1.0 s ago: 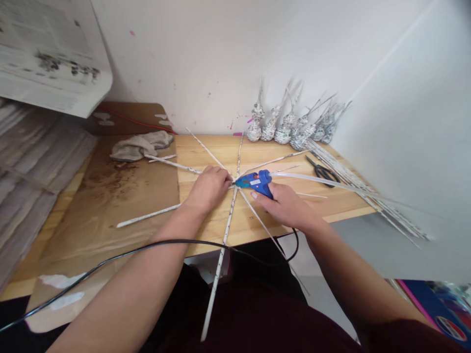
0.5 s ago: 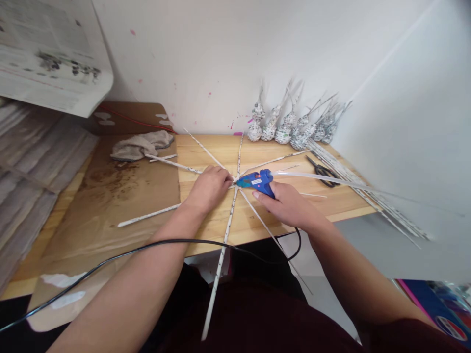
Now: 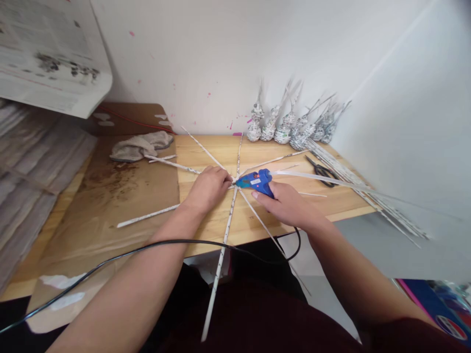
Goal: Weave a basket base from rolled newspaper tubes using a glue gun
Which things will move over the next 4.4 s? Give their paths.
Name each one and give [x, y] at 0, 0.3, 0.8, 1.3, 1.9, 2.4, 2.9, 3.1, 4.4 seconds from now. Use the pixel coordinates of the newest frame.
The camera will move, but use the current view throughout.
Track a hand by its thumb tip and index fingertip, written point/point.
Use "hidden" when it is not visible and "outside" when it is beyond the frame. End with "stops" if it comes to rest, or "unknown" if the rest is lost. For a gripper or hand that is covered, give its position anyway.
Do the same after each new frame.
blue hot glue gun: [257, 181] [257, 180] [258, 179] [258, 180] [261, 181] [284, 182] [288, 195] [274, 204] [225, 242]
long translucent glue stick: [335, 181] [336, 178] [332, 180] [333, 179] [330, 185] [347, 200] [383, 239] [391, 258] [398, 335]
left hand: [228, 181]/[230, 183] [228, 181]/[230, 183] [228, 181]/[230, 184] [228, 181]/[230, 184] [229, 184]/[231, 186] [224, 194]/[231, 193] [268, 219]/[271, 206] [285, 246]/[281, 217] [238, 284]/[241, 267]
right hand: [255, 193]/[264, 199] [254, 191]/[264, 198] [255, 191]/[263, 199] [255, 191]/[264, 200] [256, 192]/[266, 201] [276, 191]/[271, 199] [289, 213]/[273, 212] [291, 229]/[265, 202] [327, 292]/[314, 288]

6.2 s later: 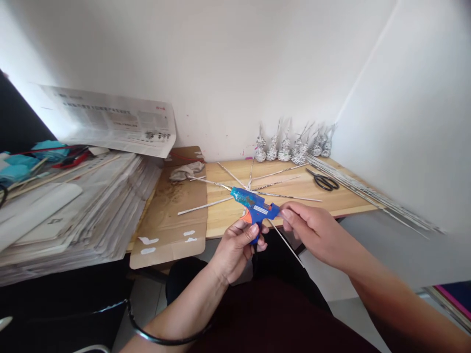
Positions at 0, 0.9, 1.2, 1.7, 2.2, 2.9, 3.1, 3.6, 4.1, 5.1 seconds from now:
blue hot glue gun: [257, 207] [257, 207] [251, 204] [250, 206] [260, 188] [246, 174] [266, 184] [276, 179] [267, 188] [262, 189]
long translucent glue stick: [316, 230] [317, 231] [335, 229] [342, 234] [312, 202] [299, 202] [307, 210] [328, 191] [322, 193] [317, 195]
left hand: [261, 226]/[262, 224] [261, 225]/[262, 225] [253, 221]/[257, 223] [255, 223]/[258, 224] [266, 202]/[268, 201] [247, 188]/[246, 193] [269, 197]/[262, 205] [242, 187]/[244, 189] [245, 191]/[246, 193] [245, 191]/[245, 192]
right hand: [285, 213]/[287, 226] [287, 213]/[291, 226] [287, 214]/[284, 215] [286, 213]/[285, 220] [296, 204]/[290, 201] [258, 205]/[250, 203] [263, 196]/[253, 203] [269, 185]/[266, 192] [264, 195]/[264, 204] [260, 195]/[265, 206]

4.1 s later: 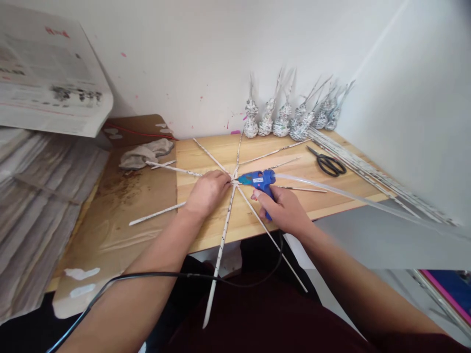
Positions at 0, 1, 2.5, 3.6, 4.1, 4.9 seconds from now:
blue hot glue gun: [260, 180] [253, 181] [295, 187] [162, 173] [111, 212] hidden
star-shaped newspaper tube basket base: [235, 182] [234, 183] [235, 183] [224, 192] stops
long translucent glue stick: [342, 193] [334, 196] [367, 221] [248, 207] [215, 285] hidden
left hand: [229, 183]/[231, 184] [229, 182]/[229, 182] [228, 185]/[233, 183] [155, 345]/[158, 313] outside/[10, 328] outside/[45, 313]
right hand: [255, 192]/[255, 202] [250, 192]/[257, 205] [303, 199]/[282, 213] [89, 220]/[107, 239] [60, 233]/[56, 255] unknown

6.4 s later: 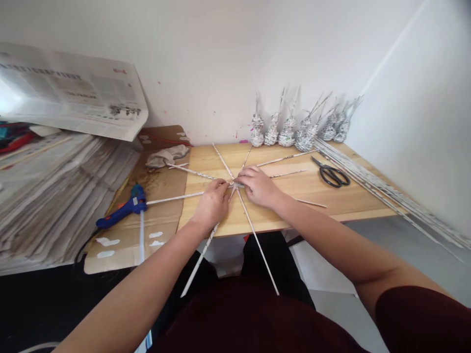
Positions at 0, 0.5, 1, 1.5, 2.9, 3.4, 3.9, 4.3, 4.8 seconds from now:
left hand: [228, 192]/[233, 185] [227, 194]/[234, 177] [229, 191]/[235, 182] [228, 192]/[235, 185] [227, 194]/[236, 179] [228, 193]/[236, 179] [232, 184]/[233, 182] stops
right hand: [246, 185]/[232, 182] [248, 185]/[237, 179] [247, 184]/[236, 177] [245, 182]/[236, 177] [245, 180]/[241, 176] [245, 179]/[242, 176] [246, 177]/[243, 175] [237, 177]/[235, 177] unknown

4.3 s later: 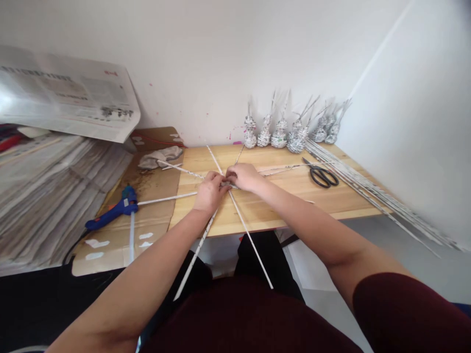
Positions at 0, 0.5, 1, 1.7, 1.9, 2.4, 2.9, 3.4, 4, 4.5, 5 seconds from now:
left hand: [228, 186]/[227, 183] [226, 184]/[229, 186] [226, 184]/[229, 187] [225, 178]/[224, 179] [222, 177]/[222, 180] [221, 181]/[226, 172] [225, 184]/[232, 178] [226, 184]/[232, 176] [227, 185]/[232, 183] stops

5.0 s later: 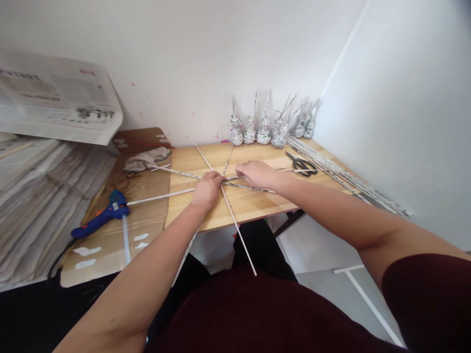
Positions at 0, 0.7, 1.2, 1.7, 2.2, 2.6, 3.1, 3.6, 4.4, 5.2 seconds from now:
right hand: [245, 176]/[239, 177] [242, 181]/[243, 179] [257, 183]/[255, 178] [236, 175]/[235, 173] [232, 183]/[231, 183] [233, 180]/[227, 182] [229, 180]/[228, 184] [228, 183]/[227, 186] [232, 189]/[231, 186] [242, 183]/[230, 182]

